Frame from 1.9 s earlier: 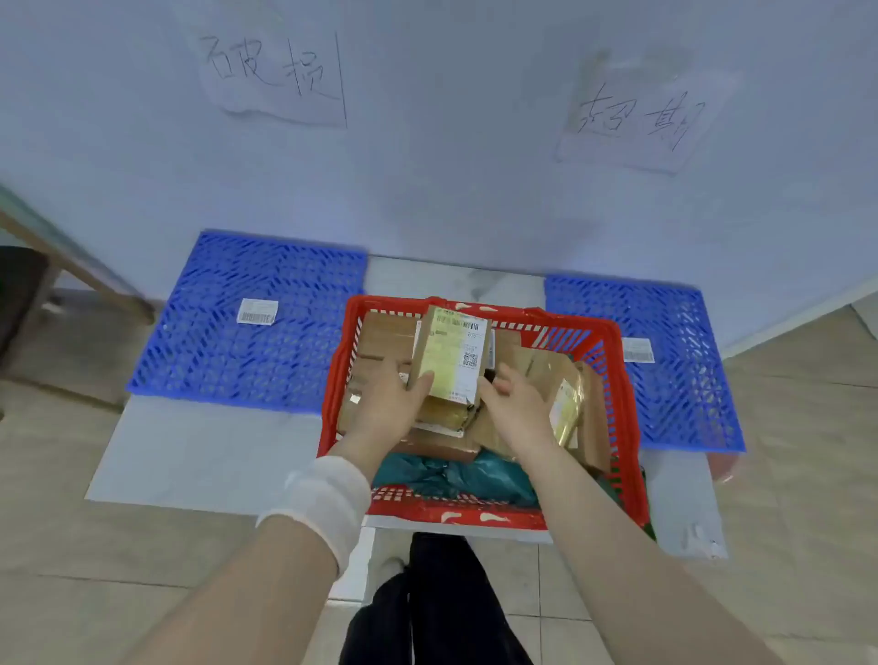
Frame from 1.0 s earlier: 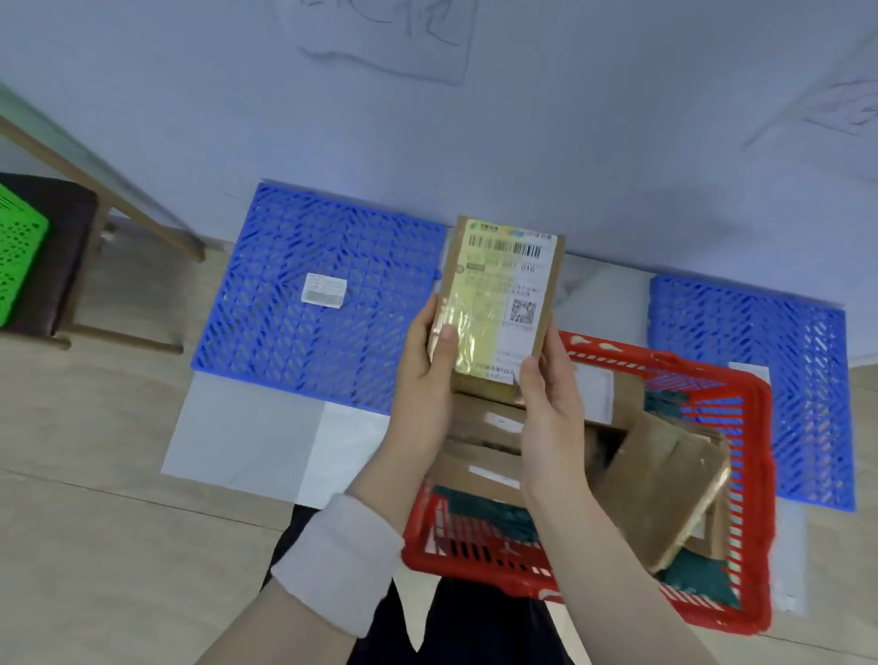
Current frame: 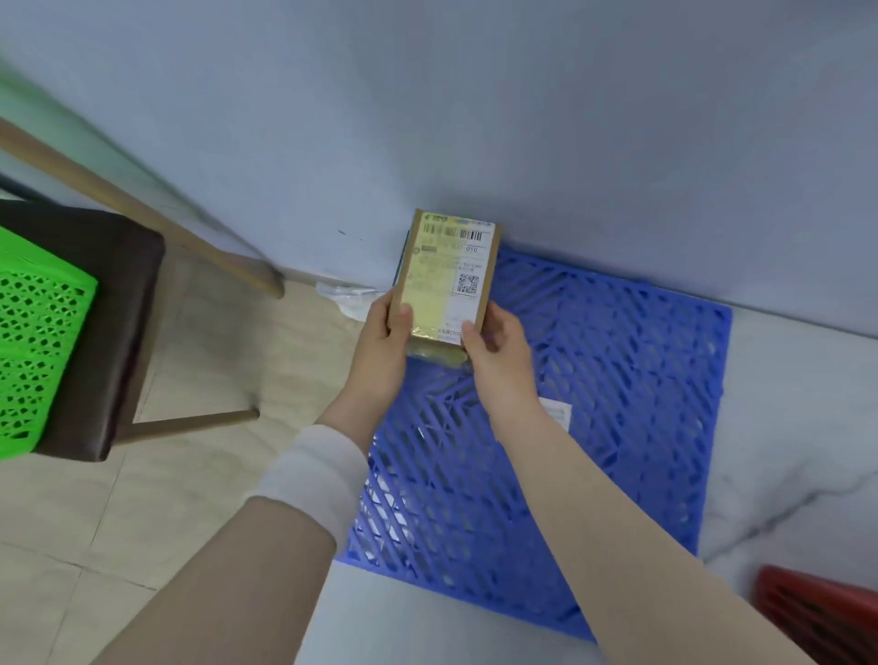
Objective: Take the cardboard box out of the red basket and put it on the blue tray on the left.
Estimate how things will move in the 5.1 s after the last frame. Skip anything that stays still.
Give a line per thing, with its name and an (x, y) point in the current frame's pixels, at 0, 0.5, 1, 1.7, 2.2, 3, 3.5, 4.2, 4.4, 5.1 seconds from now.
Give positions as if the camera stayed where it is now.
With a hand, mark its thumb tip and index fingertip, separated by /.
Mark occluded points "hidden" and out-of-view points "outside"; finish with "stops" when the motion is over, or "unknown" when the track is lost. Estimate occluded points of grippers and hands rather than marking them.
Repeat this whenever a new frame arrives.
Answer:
small cardboard box with yellow QR label: (446, 282) (452, 261) (443, 262) stops
cardboard box with square yellow label: outside outside outside outside outside hidden (801, 553) (539, 285) (535, 280) (531, 281)
left hand: (410, 302)/(413, 290) (407, 276)/(369, 244) outside unknown
right hand: (464, 322)/(477, 299) (472, 295)/(505, 284) outside unknown

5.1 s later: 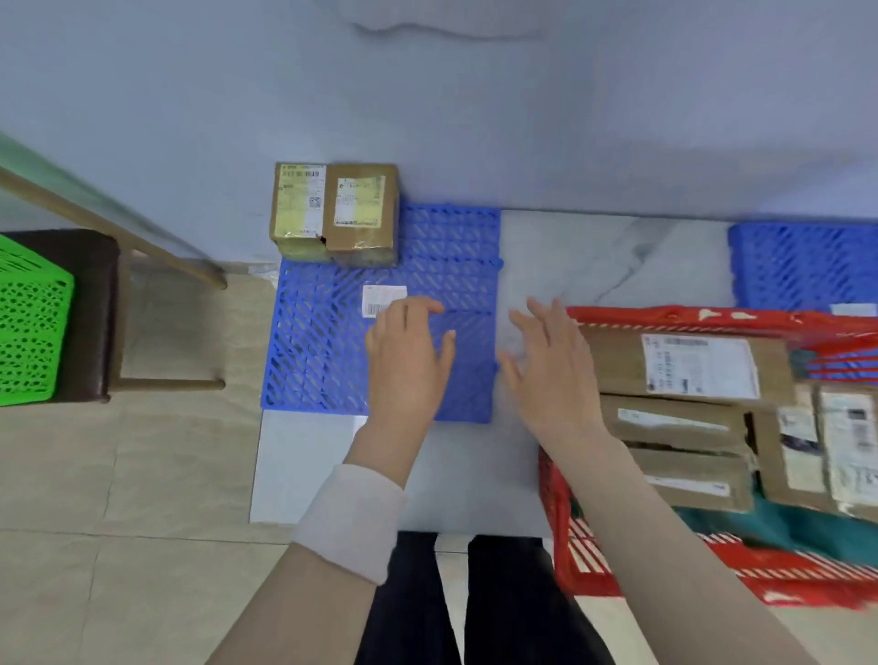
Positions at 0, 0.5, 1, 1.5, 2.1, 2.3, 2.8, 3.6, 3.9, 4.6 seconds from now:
cardboard box marked 8732: (820, 448) (820, 448) (820, 448) (813, 443) outside (716, 393) (472, 297) (437, 222) stops
left hand: (448, 330)/(437, 309) (782, 498)/(770, 460) (848, 510)/(803, 470) (804, 465)/(769, 459) (869, 480)/(844, 447) (684, 475)/(656, 430) (433, 339)/(415, 311) (408, 253)/(393, 266) (409, 248)/(398, 266) (581, 389)/(570, 356)
right hand: (501, 353)/(514, 312) (829, 521)/(837, 466) outside outside outside (810, 490)/(802, 426) (511, 339)/(502, 321) (455, 249)/(466, 238) (449, 245)/(466, 239) (620, 407)/(636, 354)

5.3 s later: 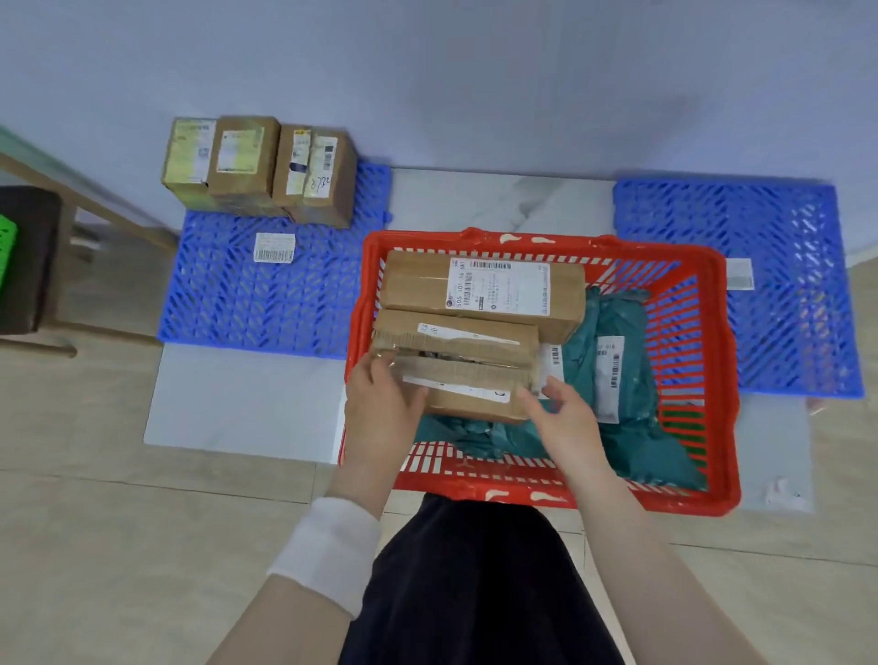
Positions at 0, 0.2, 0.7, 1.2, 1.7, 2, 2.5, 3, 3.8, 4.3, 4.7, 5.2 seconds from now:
cardboard box with split taped seam: (454, 365) (454, 363) (478, 378) (208, 343) (114, 348) (153, 302) (190, 256) (188, 253) (181, 254) stops
long cardboard box with white label: (483, 289) (483, 289) (483, 289) (483, 289) (483, 289) (483, 289) (483, 289) (483, 289) (483, 289) (483, 289) (484, 287) (533, 302)
left hand: (420, 385)/(387, 353) (421, 384)/(386, 352) (389, 374)/(365, 365) (99, 374)/(142, 367) (42, 323)/(60, 309) (118, 320)/(131, 315) (154, 268)/(158, 258) (155, 263)/(153, 248) (309, 325)/(319, 286) (442, 334)/(431, 298) (428, 296)/(392, 279) (438, 289)/(411, 281)
right hand: (515, 386)/(532, 376) (514, 370)/(521, 376) (559, 360)/(567, 365) (282, 365)/(329, 335) (126, 362)/(163, 335) (166, 318)/(190, 300) (193, 281)/(215, 268) (187, 276)/(224, 266) (342, 346)/(367, 306) (517, 364)/(547, 337) (562, 299)/(575, 295) (633, 310)/(649, 301)

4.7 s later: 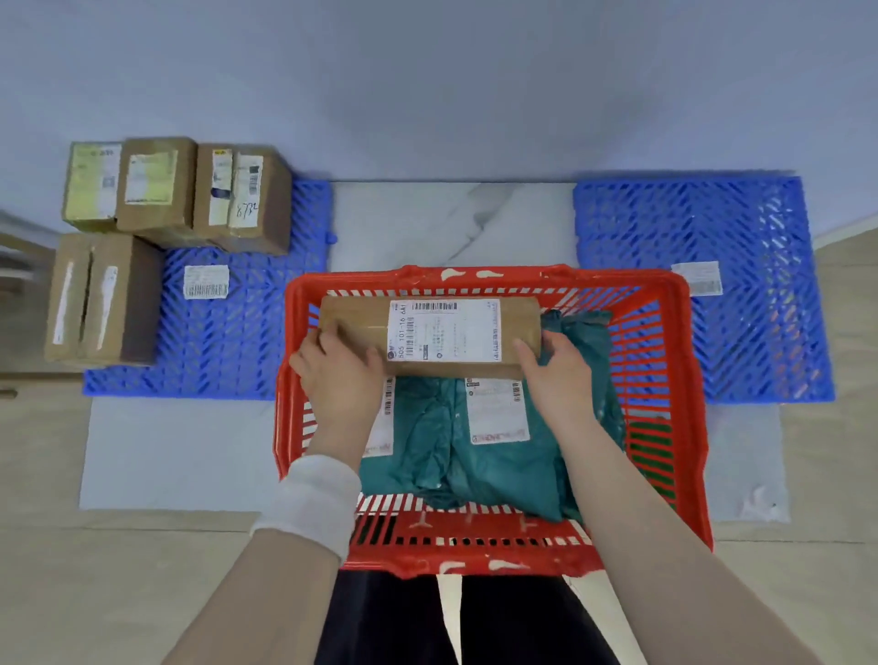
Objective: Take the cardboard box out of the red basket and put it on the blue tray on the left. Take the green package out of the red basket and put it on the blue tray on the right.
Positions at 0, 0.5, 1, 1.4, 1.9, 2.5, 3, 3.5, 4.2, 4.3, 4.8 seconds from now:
long cardboard box with white label: (429, 333) (478, 360) (147, 291) (150, 279) (224, 266) (214, 269) stops
green package with white label: (505, 432) (505, 432) (505, 432) (505, 432) (505, 432) (505, 432) (505, 432) (497, 405) (550, 427) (588, 425) outside
left hand: (367, 348)/(326, 329) (367, 353)/(339, 342) outside (47, 271)/(33, 264) (147, 265)/(129, 259) (130, 267)/(120, 242) (299, 411)/(308, 371) (471, 468)/(446, 450) (537, 463)/(525, 461) (579, 478)/(567, 466) outside
right hand: (516, 341)/(533, 331) (590, 364)/(608, 347) (242, 292)/(304, 266) (200, 280)/(243, 272) (262, 262)/(295, 261) (225, 280)/(273, 251) (362, 421)/(405, 365) (506, 472)/(545, 451) (585, 472)/(585, 469) (631, 485)/(633, 483) outside

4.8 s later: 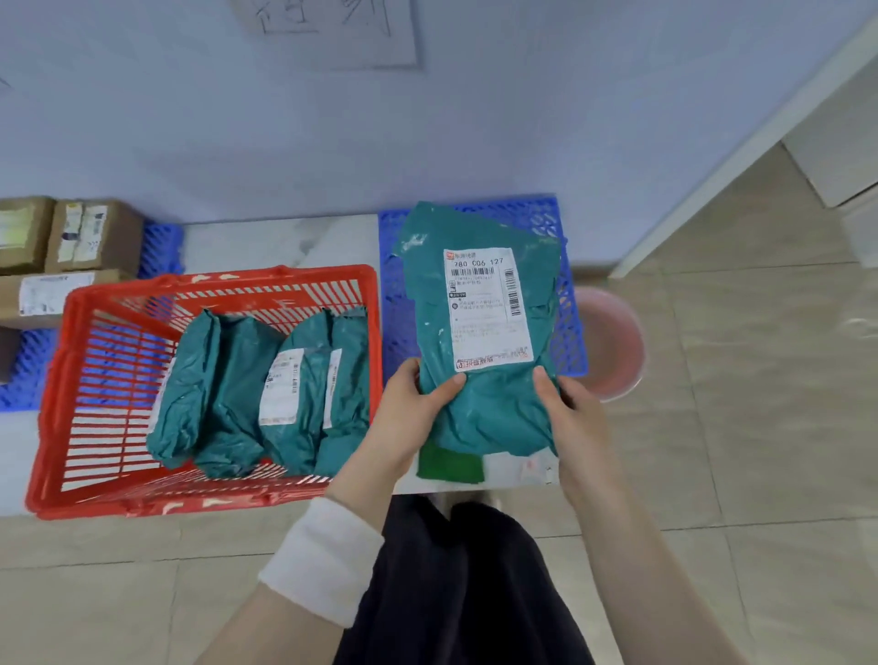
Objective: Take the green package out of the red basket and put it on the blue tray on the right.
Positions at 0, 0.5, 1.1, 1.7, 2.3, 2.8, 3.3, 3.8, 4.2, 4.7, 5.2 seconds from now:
green package with white label: (483, 326) (546, 253) (537, 228) (546, 231) stops
wide green package with white label: (184, 388) (184, 388) (184, 388) (184, 388) (184, 388) (184, 388) (184, 388) (188, 379) (161, 370) (275, 361) (486, 327)
left hand: (463, 375)/(452, 360) (532, 281)/(517, 285) (527, 259)/(518, 265) (516, 266)/(498, 261) (442, 408)/(434, 377) (263, 464)/(263, 431) (152, 419)/(146, 400) (134, 407)/(140, 386) (108, 394)/(114, 376) (234, 381)/(239, 366) (466, 340)/(452, 334)
right hand: (529, 368)/(518, 382) (587, 278)/(587, 291) (561, 247)/(561, 249) (570, 263)/(587, 253) (496, 401)/(505, 361) (305, 471)/(323, 430) (204, 414)/(247, 393) (185, 418)/(209, 416) (167, 418)/(174, 396) (248, 410)/(281, 393) (497, 358)/(508, 349)

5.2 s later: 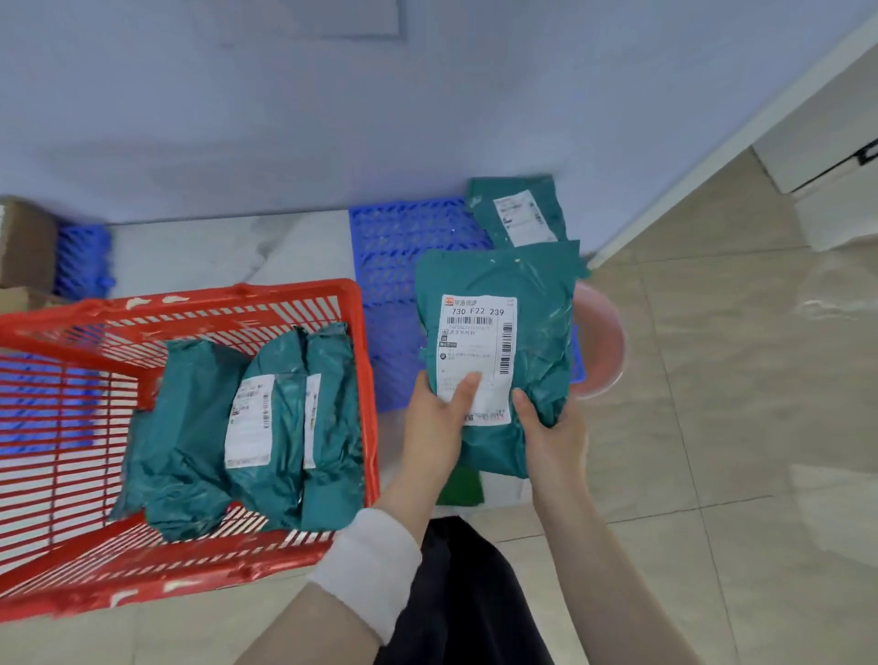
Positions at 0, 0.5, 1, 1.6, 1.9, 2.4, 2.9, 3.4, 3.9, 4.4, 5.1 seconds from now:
wide green package with white label: (495, 351) (497, 233) (491, 235) (495, 228) stops
narrow green package with handwritten label: (189, 436) (189, 436) (189, 436) (189, 436) (189, 436) (189, 436) (194, 429) (157, 430) (199, 446) (374, 396) (449, 255)
left hand: (477, 372)/(457, 361) (485, 236)/(476, 245) (480, 243)/(459, 251) (444, 303)/(425, 281) (325, 372)/(309, 346) (163, 441)/(149, 418) (134, 434)/(139, 431) (51, 412)/(126, 418) (31, 453)/(147, 425) (337, 387)/(338, 364) (428, 253)/(425, 255)
right hand: (513, 390)/(522, 376) (520, 239)/(530, 243) (511, 242)/(534, 245) (485, 312)/(496, 271) (375, 376)/(397, 329) (191, 459)/(235, 422) (156, 437)/(214, 425) (90, 432)/(186, 426) (161, 444)/(249, 440) (392, 409)/(389, 395) (456, 244)/(473, 228)

